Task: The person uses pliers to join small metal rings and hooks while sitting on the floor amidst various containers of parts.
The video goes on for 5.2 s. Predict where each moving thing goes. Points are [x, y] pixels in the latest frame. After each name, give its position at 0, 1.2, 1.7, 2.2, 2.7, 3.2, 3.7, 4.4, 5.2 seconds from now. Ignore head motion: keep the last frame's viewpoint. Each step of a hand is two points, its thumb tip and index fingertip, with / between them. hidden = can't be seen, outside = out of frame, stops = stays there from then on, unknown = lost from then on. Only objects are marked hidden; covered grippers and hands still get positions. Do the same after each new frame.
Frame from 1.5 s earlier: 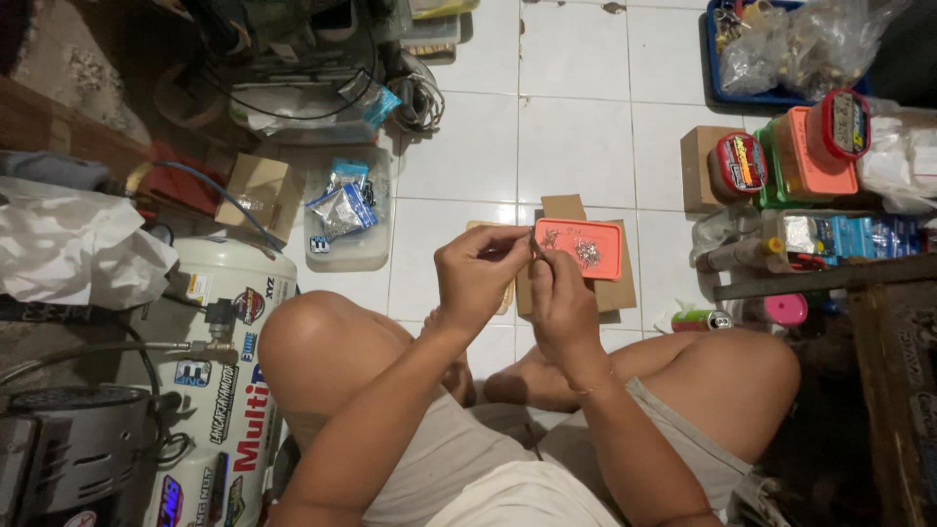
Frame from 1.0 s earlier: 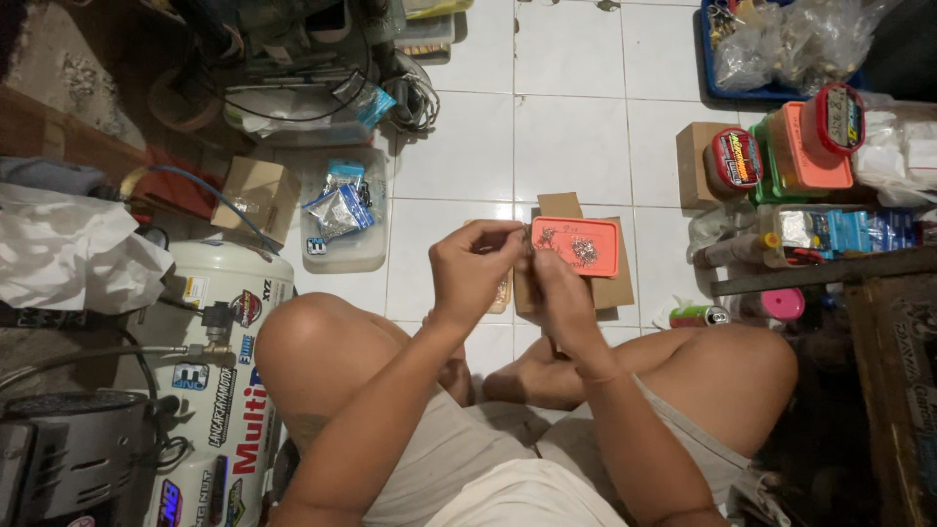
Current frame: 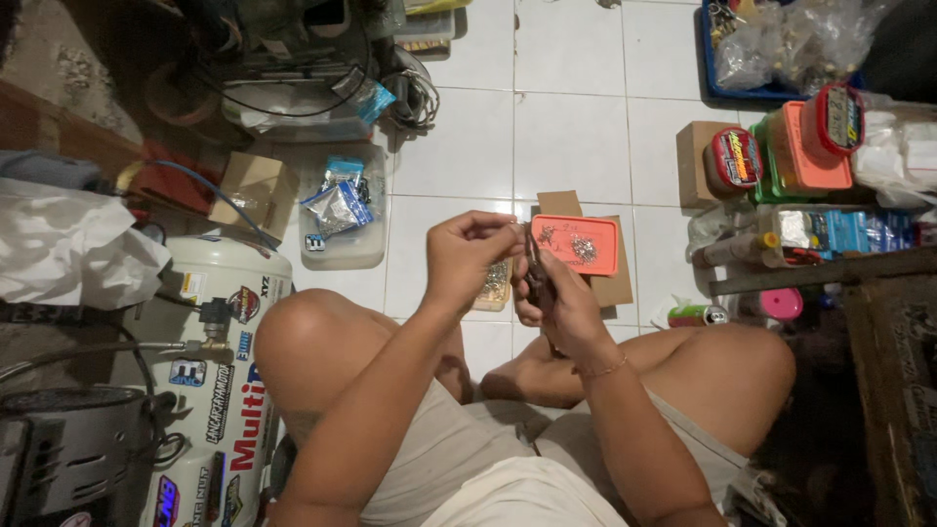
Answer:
small dark-handled pliers: [536, 268] [543, 273] [532, 250] [565, 264] [600, 249] hidden hidden [568, 218] [550, 276]
left hand: [520, 232]/[514, 217] [523, 234]/[520, 219] [521, 238]/[522, 225] [511, 238]/[514, 225] [508, 253]/[510, 243] [515, 252]/[514, 243] [520, 252]/[518, 243] [518, 225]/[518, 209] [535, 235]/[535, 223]
right hand: [544, 252]/[516, 269] [551, 250]/[520, 273] [539, 255]/[529, 272] [567, 235]/[552, 258] [591, 251]/[601, 256] [575, 248]/[591, 250] [574, 244]/[588, 246] [554, 216]/[555, 219] [551, 265]/[526, 280]

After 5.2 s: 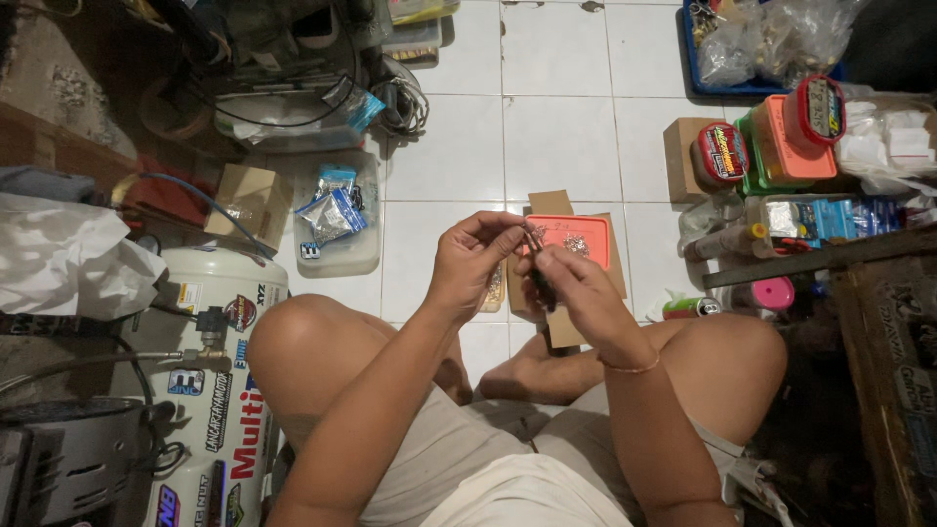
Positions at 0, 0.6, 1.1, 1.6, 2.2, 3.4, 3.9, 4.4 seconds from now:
small dark-handled pliers: [539, 266] [534, 267] [535, 263] [599, 230] [555, 240] [562, 206] [567, 220] [561, 240]
left hand: [523, 228]/[522, 217] [523, 231]/[523, 218] [515, 227]/[515, 216] [501, 214]/[505, 203] [501, 212]/[505, 202] [513, 221]/[508, 206] [529, 229]/[524, 215] [510, 218]/[511, 210]
right hand: [539, 256]/[516, 272] [540, 251]/[514, 271] [546, 246]/[523, 275] [576, 228]/[584, 238] [548, 245]/[556, 249] [543, 208]/[546, 216] [536, 217]/[532, 226] [536, 234]/[536, 229]

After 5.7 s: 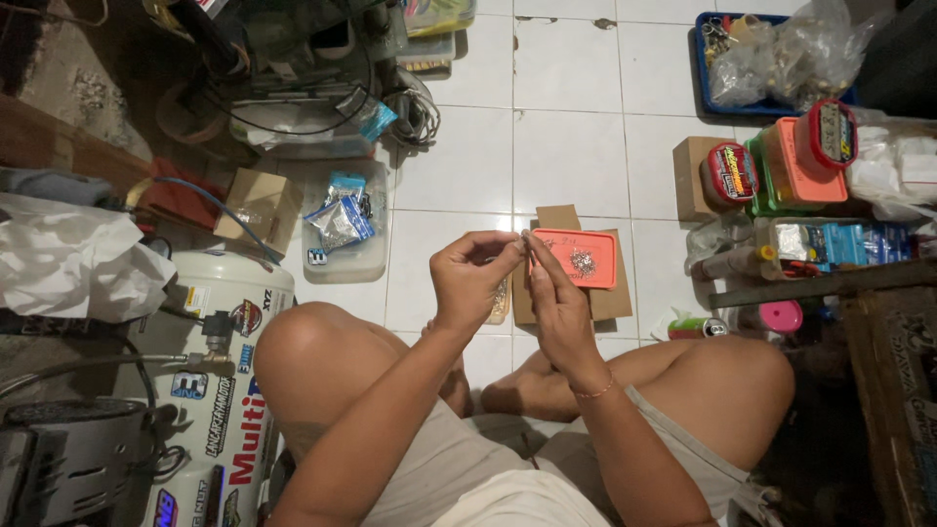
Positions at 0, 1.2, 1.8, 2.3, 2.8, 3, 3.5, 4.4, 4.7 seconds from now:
small dark-handled pliers: [530, 256] [529, 276] [528, 261] [526, 260] [593, 262] [612, 256] [589, 267] [573, 270] [554, 246]
left hand: [524, 245]/[514, 232] [514, 246]/[509, 235] [517, 251]/[519, 240] [514, 254]/[518, 247] [507, 267]/[513, 256] [506, 270]/[513, 259] [515, 267]/[514, 257] [517, 266]/[515, 258] [512, 243]/[510, 225]
right hand: [544, 273]/[530, 237] [537, 262]/[515, 276] [529, 268]/[524, 283] [527, 273]/[523, 285] [603, 240]/[584, 252] [618, 239]/[601, 248] [580, 282]/[594, 276] [568, 277]/[575, 279] [540, 251]/[542, 264]

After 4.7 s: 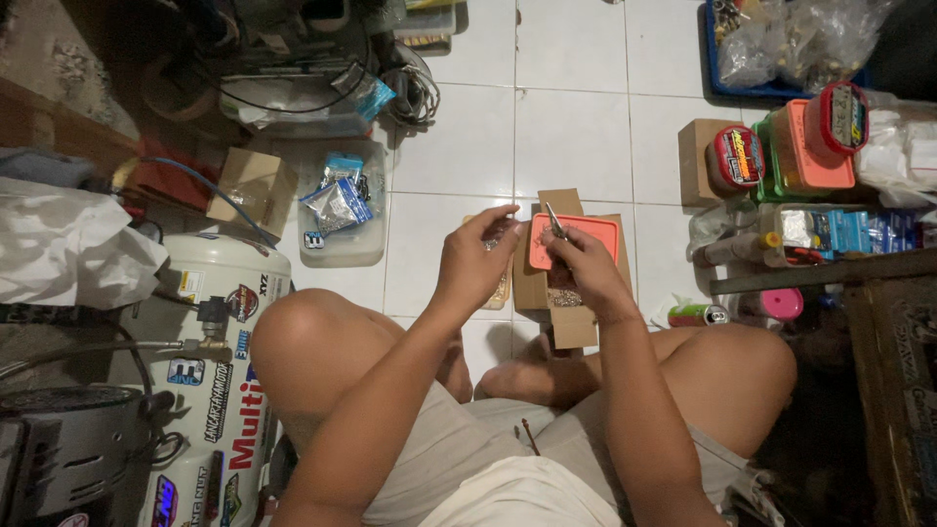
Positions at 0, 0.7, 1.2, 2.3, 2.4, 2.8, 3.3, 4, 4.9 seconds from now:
small dark-handled pliers: [558, 231] [545, 264] [543, 276] [545, 274] [545, 274] [539, 277] [539, 277] [544, 274] [581, 242]
left hand: [515, 229]/[514, 210] [541, 232]/[537, 218] [543, 235]/[541, 221] [545, 240]/[546, 225] [539, 238]/[541, 225] [543, 239]/[543, 224] [541, 236]/[540, 224] [540, 234]/[538, 222] [501, 211]/[507, 203]
right hand: [543, 236]/[544, 250] [538, 269]/[527, 274] [551, 268]/[528, 278] [552, 266]/[529, 283] [551, 265]/[528, 282] [540, 266]/[521, 277] [544, 265]/[520, 277] [550, 264]/[529, 283] [565, 243]/[571, 239]

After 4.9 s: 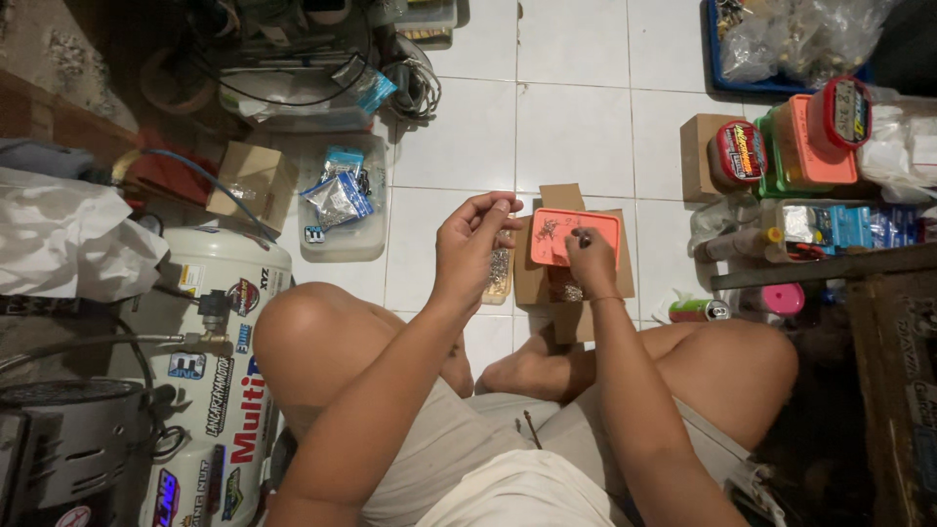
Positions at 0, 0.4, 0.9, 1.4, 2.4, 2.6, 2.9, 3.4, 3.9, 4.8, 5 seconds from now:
small dark-handled pliers: [583, 237] [557, 235] [544, 237] [566, 225] [586, 242] [587, 243] [586, 244] [579, 243] [558, 248] [548, 248] [547, 247]
left hand: [505, 205]/[511, 197] [510, 204]/[515, 195] [520, 206]/[525, 197] [522, 207]/[527, 199] [546, 243]/[545, 234] [548, 239]/[546, 232] [542, 242]/[542, 235] [547, 253]/[551, 241] [541, 232]/[533, 217] stops
right hand: [566, 238]/[573, 234] [546, 241]/[556, 235] [527, 244]/[539, 236] [546, 223]/[552, 222] [559, 242]/[558, 236] [559, 241]/[558, 234] [561, 242]/[558, 238] [558, 245]/[553, 243] [554, 251]/[552, 225] [555, 259]/[545, 224] [553, 259]/[542, 225]

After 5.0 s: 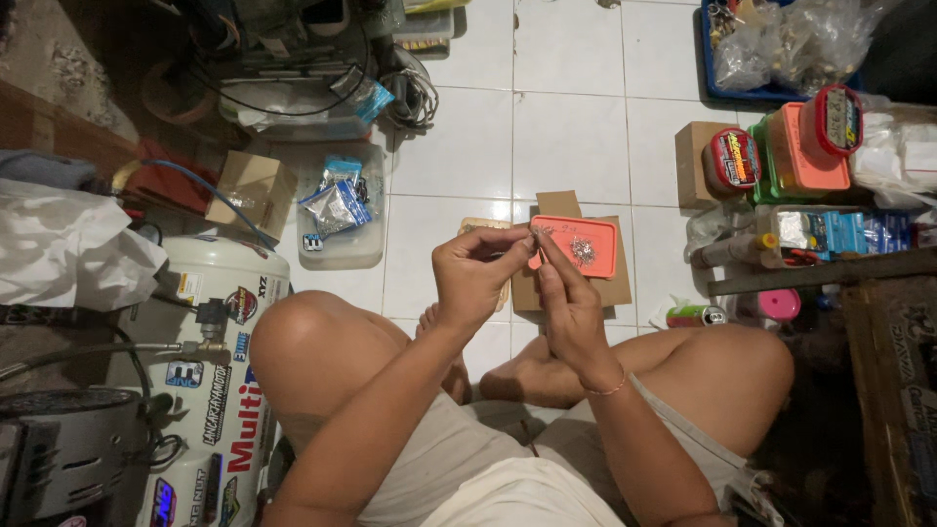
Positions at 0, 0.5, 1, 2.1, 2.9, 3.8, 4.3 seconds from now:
small dark-handled pliers: [542, 256] [552, 282] [558, 286] [555, 287] [549, 289] [574, 275] [562, 292]
small metal ring and hook assembly: [534, 236] [538, 238] [544, 242] [541, 251] [537, 247] [513, 226] [546, 243]
left hand: [533, 243]/[524, 227] [534, 241]/[527, 227] [532, 244]/[528, 230] [540, 255]/[533, 239] [532, 248]/[526, 236] [507, 226]/[497, 214] [540, 249]/[530, 230]
right hand: [548, 268]/[537, 234] [565, 267]/[548, 233] [573, 273]/[535, 240] [570, 276]/[534, 249] [561, 278]/[534, 249] [591, 248]/[560, 263] [576, 272]/[540, 296]

